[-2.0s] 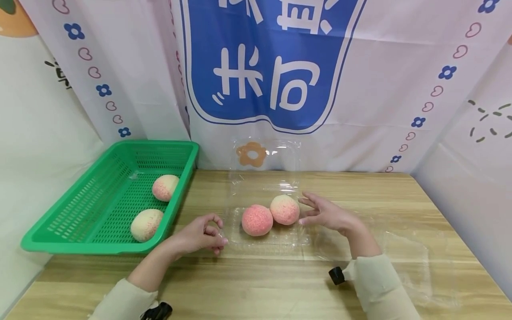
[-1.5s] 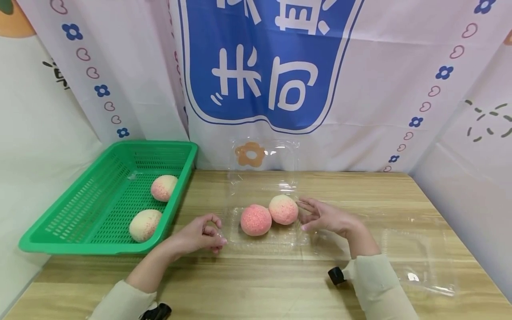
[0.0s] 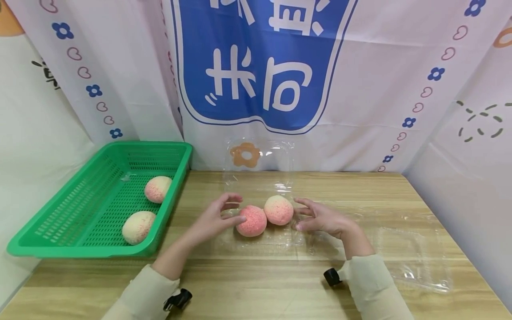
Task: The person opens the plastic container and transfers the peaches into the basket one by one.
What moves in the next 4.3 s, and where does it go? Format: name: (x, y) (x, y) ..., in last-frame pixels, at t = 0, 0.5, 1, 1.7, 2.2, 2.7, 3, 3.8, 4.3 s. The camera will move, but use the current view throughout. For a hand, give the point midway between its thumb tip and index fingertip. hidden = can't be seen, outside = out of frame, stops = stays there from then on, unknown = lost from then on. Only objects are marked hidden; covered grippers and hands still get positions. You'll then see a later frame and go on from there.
pink peach: (251, 221) (252, 222) (254, 223) (255, 224) (252, 217) (241, 212) (229, 205) (203, 197) (180, 194)
left hand: (237, 208) (246, 211) (249, 217) (252, 223) (250, 216) (240, 209) (228, 204) (201, 195) (177, 191)

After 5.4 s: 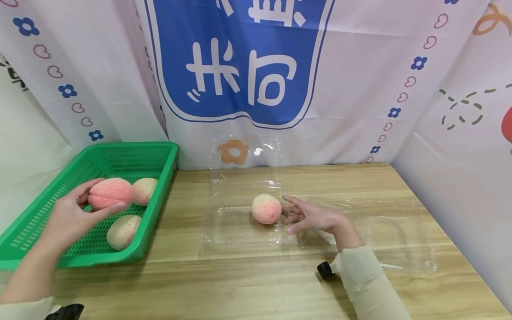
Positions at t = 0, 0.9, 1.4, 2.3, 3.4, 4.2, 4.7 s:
pink peach: (111, 195) (97, 199) (108, 205) (114, 211) stops
left hand: (107, 192) (90, 194) (102, 200) (106, 205) (117, 168) (169, 167) (203, 182)

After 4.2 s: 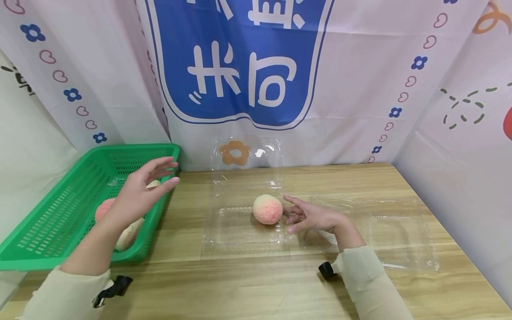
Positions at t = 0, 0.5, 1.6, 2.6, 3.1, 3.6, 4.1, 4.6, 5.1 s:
cream and pink peach: (268, 210) (268, 210) (268, 210) (270, 214) (270, 216) (269, 219) (263, 218) (244, 207) (201, 196)
left hand: (170, 167) (205, 182) (253, 202) (264, 210) (265, 212) (263, 215) (257, 213) (238, 206) (196, 192)

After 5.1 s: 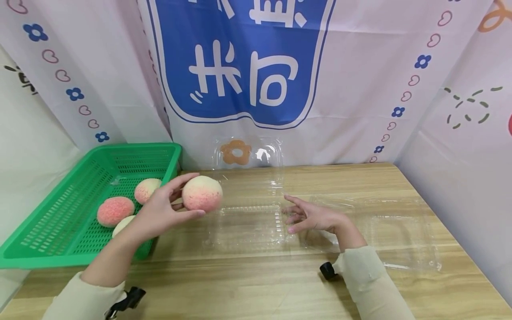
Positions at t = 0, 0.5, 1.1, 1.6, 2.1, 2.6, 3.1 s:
cream and pink peach: (202, 196) (169, 193) (119, 195) (95, 204) (83, 222) (90, 231) (94, 236)
left hand: (197, 192) (163, 190) (110, 191) (88, 199) (78, 213) (83, 223) (85, 229)

